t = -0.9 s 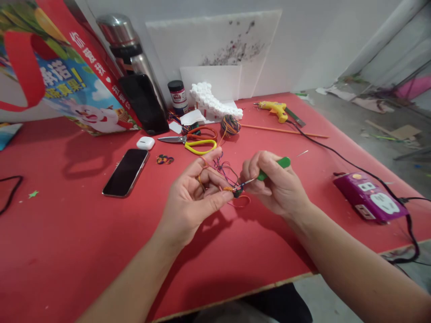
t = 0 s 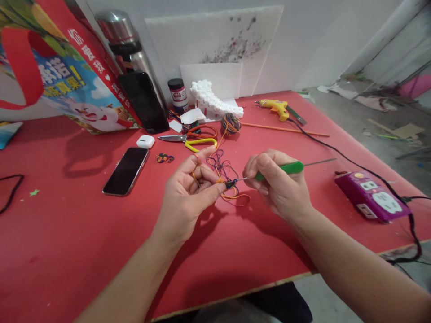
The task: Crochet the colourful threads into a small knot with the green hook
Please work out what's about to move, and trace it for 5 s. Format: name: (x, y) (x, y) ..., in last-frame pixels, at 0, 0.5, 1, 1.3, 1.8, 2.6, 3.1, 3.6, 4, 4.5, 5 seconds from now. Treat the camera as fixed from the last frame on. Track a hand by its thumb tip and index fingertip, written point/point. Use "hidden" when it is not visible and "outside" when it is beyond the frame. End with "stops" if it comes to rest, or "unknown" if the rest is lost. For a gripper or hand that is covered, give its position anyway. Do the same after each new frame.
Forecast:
green crochet hook: (281, 171) (281, 170) (281, 171) (282, 172) (281, 172) (282, 173) (282, 176) (281, 182) (279, 188) (276, 202) (278, 188)
left hand: (231, 180)/(217, 152) (234, 180)/(219, 152) (235, 181)/(219, 151) (232, 180)/(218, 150) (233, 180)/(219, 149) (226, 179)/(218, 148) (226, 179)/(217, 153) (224, 178)/(219, 156) (224, 177)/(220, 154) (228, 180)/(223, 162) (228, 176)/(219, 158)
right hand: (256, 151)/(253, 176) (259, 148)/(254, 175) (255, 152)/(252, 176) (256, 153)/(252, 176) (255, 153)/(252, 176) (254, 158)/(250, 179) (248, 161)/(246, 180) (245, 166)/(244, 185) (241, 172)/(241, 190) (233, 188)/(234, 202) (246, 168)/(240, 186)

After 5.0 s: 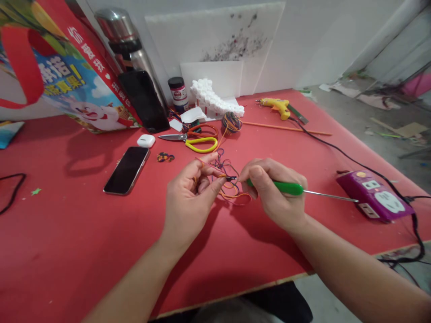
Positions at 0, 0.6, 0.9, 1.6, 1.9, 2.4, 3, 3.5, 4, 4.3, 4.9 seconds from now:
green crochet hook: (279, 187) (279, 180) (279, 191) (271, 187) (263, 196) (265, 189) (264, 195) (270, 183) (273, 185) (273, 182) (268, 185)
small crochet knot of colourful thread: (229, 179) (228, 181) (227, 178) (220, 177) (216, 179) (214, 177) (214, 178) (222, 177) (222, 177) (223, 176) (227, 179)
left hand: (229, 175)/(220, 157) (223, 181)/(231, 171) (228, 175)/(217, 158) (226, 171)/(213, 159) (218, 172)/(209, 158) (215, 171)/(207, 162) (215, 171)/(207, 162) (222, 170)/(213, 160) (219, 170)/(211, 157) (220, 170)/(211, 157) (228, 176)/(215, 155)
right hand: (247, 167)/(240, 185) (245, 158)/(241, 184) (241, 174)/(241, 189) (229, 185)/(232, 191) (225, 193)/(224, 194) (228, 187)/(225, 190) (228, 189)/(225, 193) (234, 178)/(227, 177) (241, 173)/(224, 167) (241, 170)/(225, 165) (233, 180)/(227, 178)

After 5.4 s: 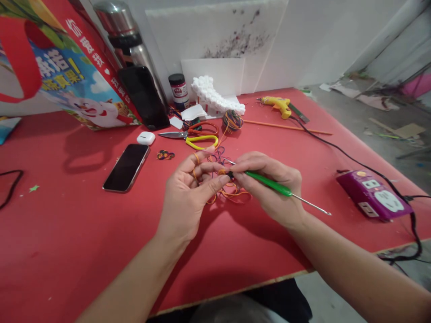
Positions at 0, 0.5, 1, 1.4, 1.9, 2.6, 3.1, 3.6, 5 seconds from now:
green crochet hook: (269, 183) (270, 168) (273, 172) (272, 172) (272, 172) (272, 172) (273, 171) (276, 170) (273, 178)
left hand: (238, 174)/(213, 152) (229, 174)/(212, 151) (226, 173)/(211, 151) (226, 171)/(211, 153) (223, 172)/(211, 155) (221, 169)/(210, 156) (229, 173)/(213, 159) (230, 176)/(213, 151) (219, 172)/(210, 156)
right hand: (234, 175)/(230, 174) (263, 140)/(233, 157) (260, 149)/(236, 168) (259, 149)/(233, 166) (259, 150)/(233, 165) (259, 151)/(233, 165) (269, 148)/(235, 163) (269, 142)/(237, 164) (257, 158)/(232, 168)

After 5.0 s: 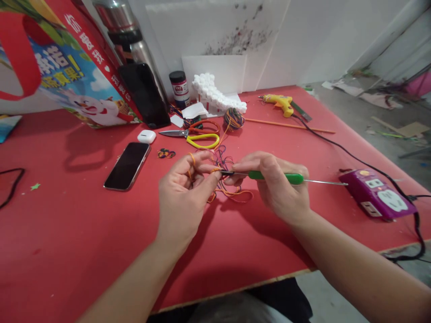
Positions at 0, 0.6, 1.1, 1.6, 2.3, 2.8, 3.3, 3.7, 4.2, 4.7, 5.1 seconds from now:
green crochet hook: (276, 177) (277, 174) (277, 175) (278, 173) (277, 176) (278, 176) (279, 180) (276, 195) (259, 209) (243, 211) (248, 205)
small crochet knot of colourful thread: (224, 173) (224, 173) (226, 171) (227, 172) (227, 173) (226, 173) (227, 173) (224, 173) (219, 172) (216, 169) (216, 168)
left hand: (221, 171)/(211, 155) (223, 166)/(211, 156) (228, 172)/(213, 155) (230, 175)/(213, 156) (225, 171)/(215, 150) (224, 172)/(214, 150) (223, 170)/(214, 151) (222, 171)/(215, 156) (215, 172)/(216, 159) stops
right hand: (260, 156)/(234, 167) (263, 153)/(235, 165) (261, 155)/(234, 164) (263, 151)/(237, 163) (262, 155)/(234, 166) (260, 156)/(235, 166) (255, 163)/(228, 171) (247, 177)/(223, 177) (230, 187)/(217, 181) (216, 187)/(212, 177) (221, 185)/(213, 176)

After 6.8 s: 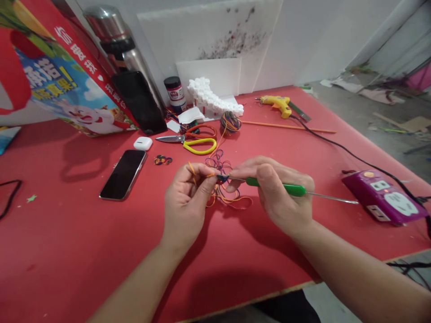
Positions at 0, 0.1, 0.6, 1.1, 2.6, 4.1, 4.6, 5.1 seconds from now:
green crochet hook: (276, 187) (276, 186) (279, 193) (280, 194) (285, 202) (253, 235) (252, 232) (263, 216)
small crochet knot of colourful thread: (222, 179) (221, 179) (220, 179) (220, 180) (223, 180) (212, 176) (214, 176) (219, 178)
left hand: (217, 174)/(212, 176) (217, 174)/(216, 173) (215, 174)/(215, 175) (214, 176)/(216, 178) (217, 176)/(218, 182) (213, 177)/(211, 183) (217, 175)/(212, 181) (214, 178)/(215, 176)
right hand: (255, 169)/(230, 175) (255, 168)/(230, 174) (255, 175)/(226, 184) (254, 174)/(225, 184) (254, 190)/(229, 186) (221, 214)/(211, 189) (218, 216)/(209, 188) (228, 194)/(222, 179)

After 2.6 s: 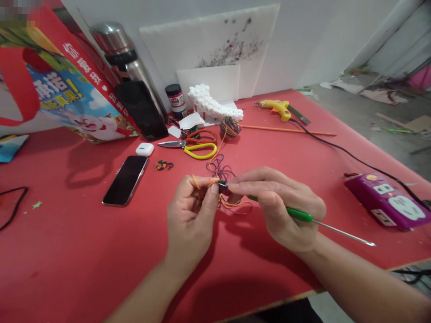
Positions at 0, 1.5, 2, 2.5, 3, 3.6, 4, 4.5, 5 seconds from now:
green crochet hook: (284, 209) (254, 242) (253, 239) (264, 222) (266, 214) (269, 213) (279, 219) (304, 206) (281, 229)
small crochet knot of colourful thread: (223, 187) (213, 182) (215, 182) (219, 185) (218, 190) (223, 186) (228, 190) (252, 168) (229, 195)
left hand: (217, 182)/(219, 188) (214, 183)/(211, 189) (217, 181)/(213, 187) (214, 184)/(215, 182) (194, 178)/(214, 187) (217, 183)/(224, 188) (208, 178)/(214, 194) (161, 159)/(177, 195) (231, 197)/(230, 171)
right hand: (253, 197)/(228, 193) (221, 221)/(212, 195) (218, 223)/(209, 194) (228, 200)/(222, 186) (231, 196)/(219, 185) (235, 194)/(221, 183) (240, 199)/(224, 185) (257, 180)/(250, 163) (240, 209)/(221, 193)

